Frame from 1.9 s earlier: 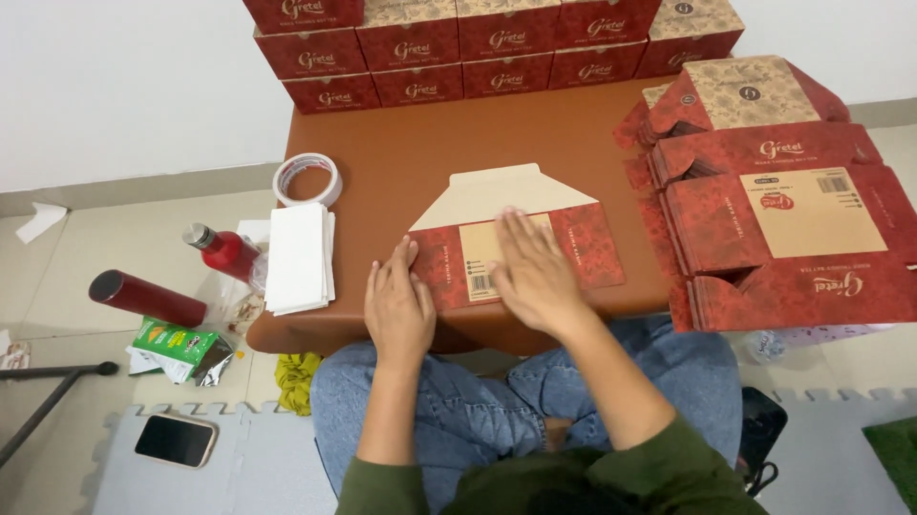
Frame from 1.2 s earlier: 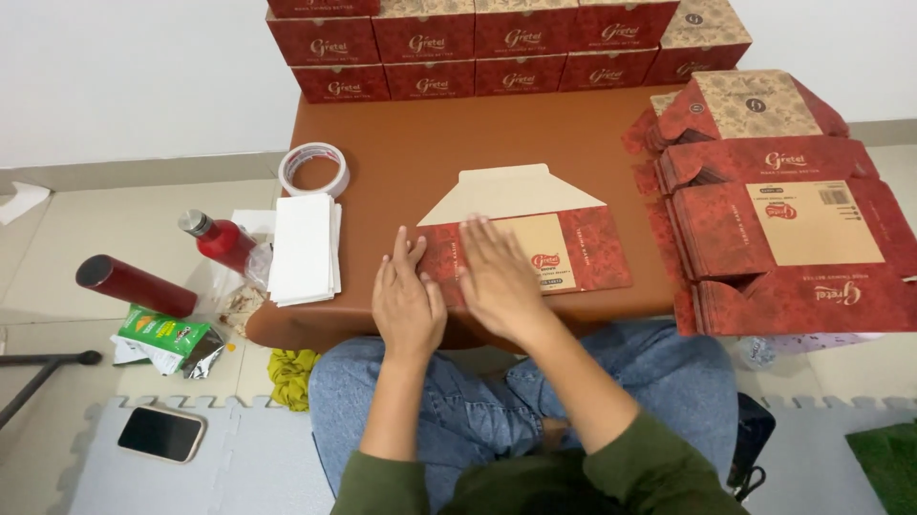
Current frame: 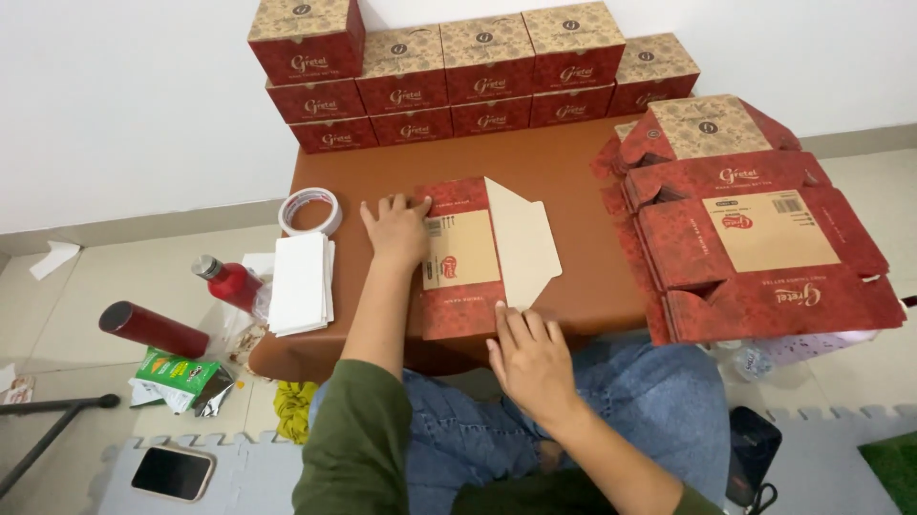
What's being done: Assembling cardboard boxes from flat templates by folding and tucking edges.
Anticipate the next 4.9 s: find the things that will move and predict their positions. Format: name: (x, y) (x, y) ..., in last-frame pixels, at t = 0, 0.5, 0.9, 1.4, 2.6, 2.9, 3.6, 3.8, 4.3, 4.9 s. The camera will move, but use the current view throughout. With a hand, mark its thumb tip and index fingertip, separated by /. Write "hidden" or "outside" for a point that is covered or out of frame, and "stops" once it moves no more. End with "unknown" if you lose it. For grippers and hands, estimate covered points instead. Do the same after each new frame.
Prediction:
left hand: (422, 221)/(429, 204) (491, 282)/(482, 246) (491, 282)/(482, 245) (495, 285)/(484, 249) (490, 288)/(481, 251) (489, 292)/(481, 256) (489, 290)/(480, 250) (486, 292)/(476, 253) (488, 290)/(478, 252) (490, 298)/(479, 258)
right hand: (488, 339)/(493, 306) (516, 299)/(532, 262) (507, 231)/(521, 205) (523, 314)/(537, 277) (526, 284)/(535, 241) (525, 289)/(534, 245) (522, 288)/(534, 240) (521, 289)/(530, 242) (526, 286)/(534, 242) (526, 292)/(535, 249)

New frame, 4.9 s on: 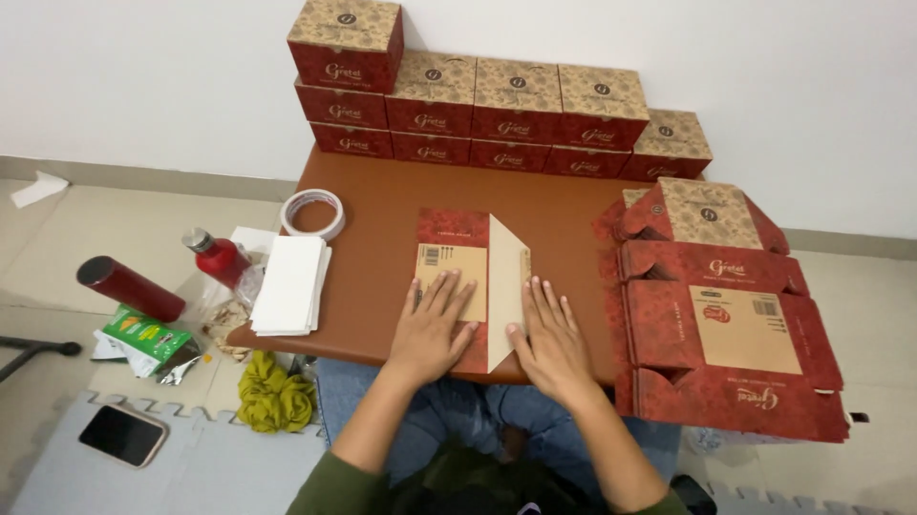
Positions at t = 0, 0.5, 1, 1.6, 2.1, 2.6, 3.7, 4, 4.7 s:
red and tan cardboard box template: (468, 290) (468, 286) (469, 282) (488, 282) (483, 278) (452, 243) (481, 252) (485, 260) (482, 263)
left hand: (475, 326)/(473, 285) (475, 319)/(469, 274) (474, 310)/(445, 263) (489, 323)/(473, 281) (512, 316)/(506, 304) (441, 304)/(453, 299) (477, 324)/(482, 320) (479, 358)/(480, 325) (479, 371)/(466, 311)
right hand: (511, 328)/(527, 286) (509, 279)/(530, 247) (530, 319)/(527, 292) (546, 298)/(553, 267) (536, 291)/(549, 261) (529, 231)/(542, 193) (556, 318)/(538, 319) (535, 353)/(526, 319) (477, 350)/(490, 304)

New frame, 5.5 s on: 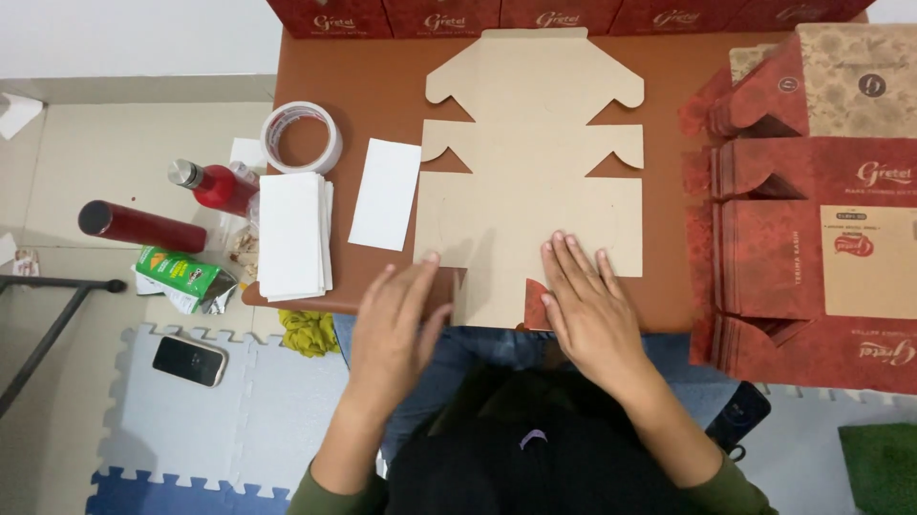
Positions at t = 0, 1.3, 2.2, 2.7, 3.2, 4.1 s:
left hand: (446, 303)/(435, 253) (537, 316)/(560, 283) (543, 312)/(567, 303) (541, 314)/(566, 304) (544, 313)/(568, 302) (536, 311)/(559, 297)
right hand: (544, 299)/(545, 246) (585, 314)/(632, 262) (585, 307)/(604, 272) (610, 293)/(641, 256) (608, 281)/(603, 270) (555, 208)/(560, 167)

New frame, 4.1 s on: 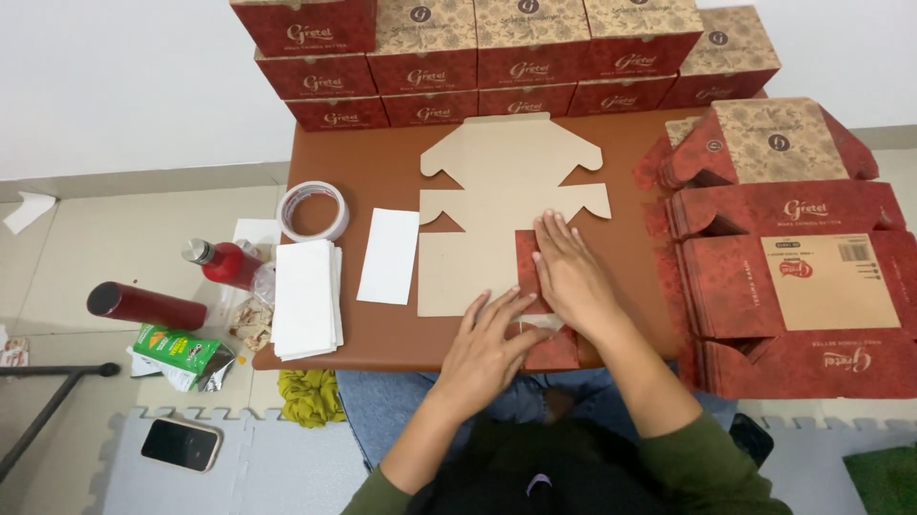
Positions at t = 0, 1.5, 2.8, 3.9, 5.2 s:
left hand: (528, 347)/(547, 333) (471, 272)/(467, 195) (513, 272)/(472, 227) (491, 229)/(482, 201) (480, 198)/(487, 162)
right hand: (537, 257)/(538, 223) (527, 333)/(538, 282) (527, 263)/(545, 219) (527, 251)/(541, 215) (547, 179)/(536, 154)

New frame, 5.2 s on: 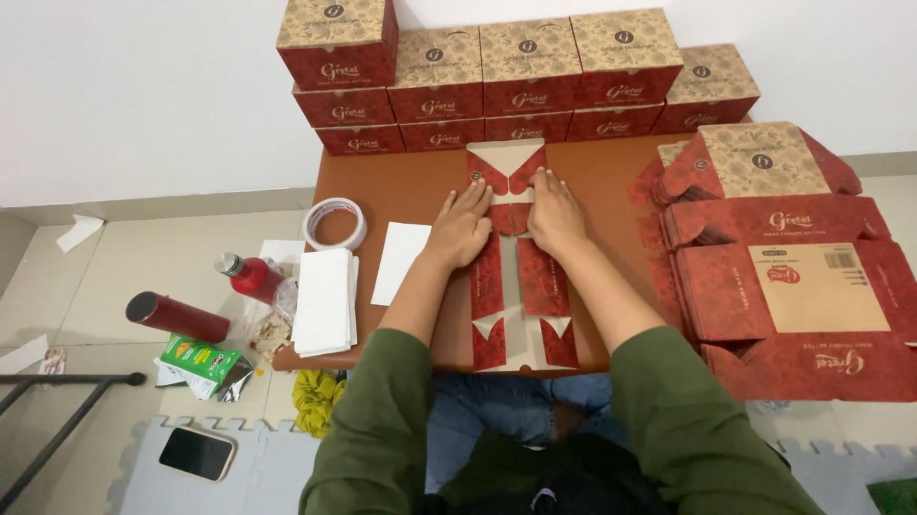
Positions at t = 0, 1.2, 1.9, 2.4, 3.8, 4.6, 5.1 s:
red and tan cardboard box template: (514, 252) (536, 264) (512, 273) (501, 272) (514, 262) (502, 263) (504, 253)
left hand: (482, 222)/(489, 190) (473, 197)/(458, 178) (541, 308)/(538, 266) (548, 301)/(553, 297) (516, 379)/(523, 328) (472, 353)/(472, 347) (491, 330)/(495, 324)
right hand: (545, 205)/(534, 183) (564, 393)/(581, 354) (620, 325)/(620, 319) (600, 317)/(600, 313) (568, 382)/(563, 362) (518, 320)/(513, 319) (510, 310)/(504, 311)

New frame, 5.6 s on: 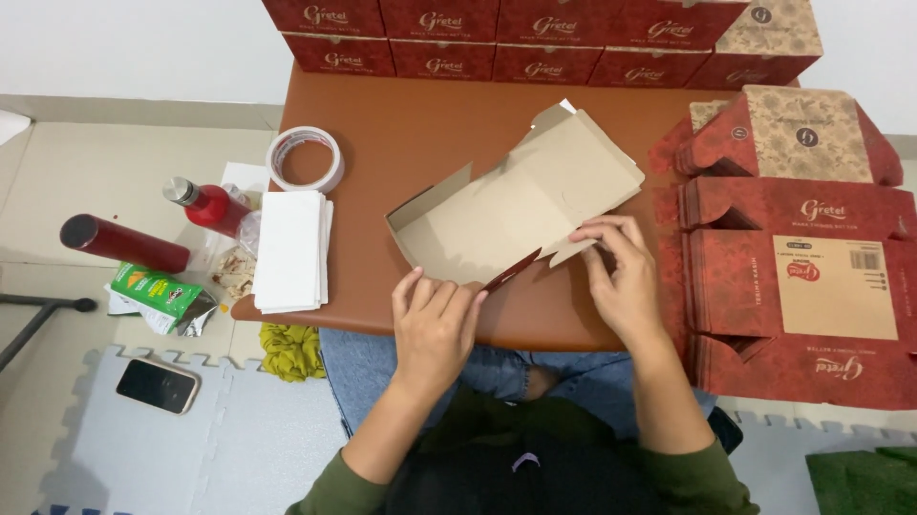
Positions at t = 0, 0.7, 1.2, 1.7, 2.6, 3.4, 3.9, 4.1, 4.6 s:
red and tan cardboard box template: (509, 207) (497, 209) (520, 216) (539, 225) (536, 226) (541, 236) (515, 233) (505, 227) (497, 231)
white paper sheet: (569, 107) (569, 107) (569, 107) (569, 107) (569, 107) (569, 107) (596, 179) (587, 168) (590, 184)
left hand: (483, 290)/(480, 286) (491, 292)/(487, 286) (462, 304)/(463, 257) (493, 261)/(496, 257) (484, 247)/(491, 241) (499, 305)/(511, 288) (473, 319)/(461, 317) (465, 316)/(455, 317) (477, 283)/(452, 217)
right hand: (585, 250)/(572, 239) (528, 267)/(501, 266) (600, 243)/(571, 229) (544, 307)/(543, 306) (547, 305)/(548, 307) (533, 329)/(537, 291) (605, 208)/(614, 183) (591, 211)/(600, 195) (650, 205)/(637, 183)

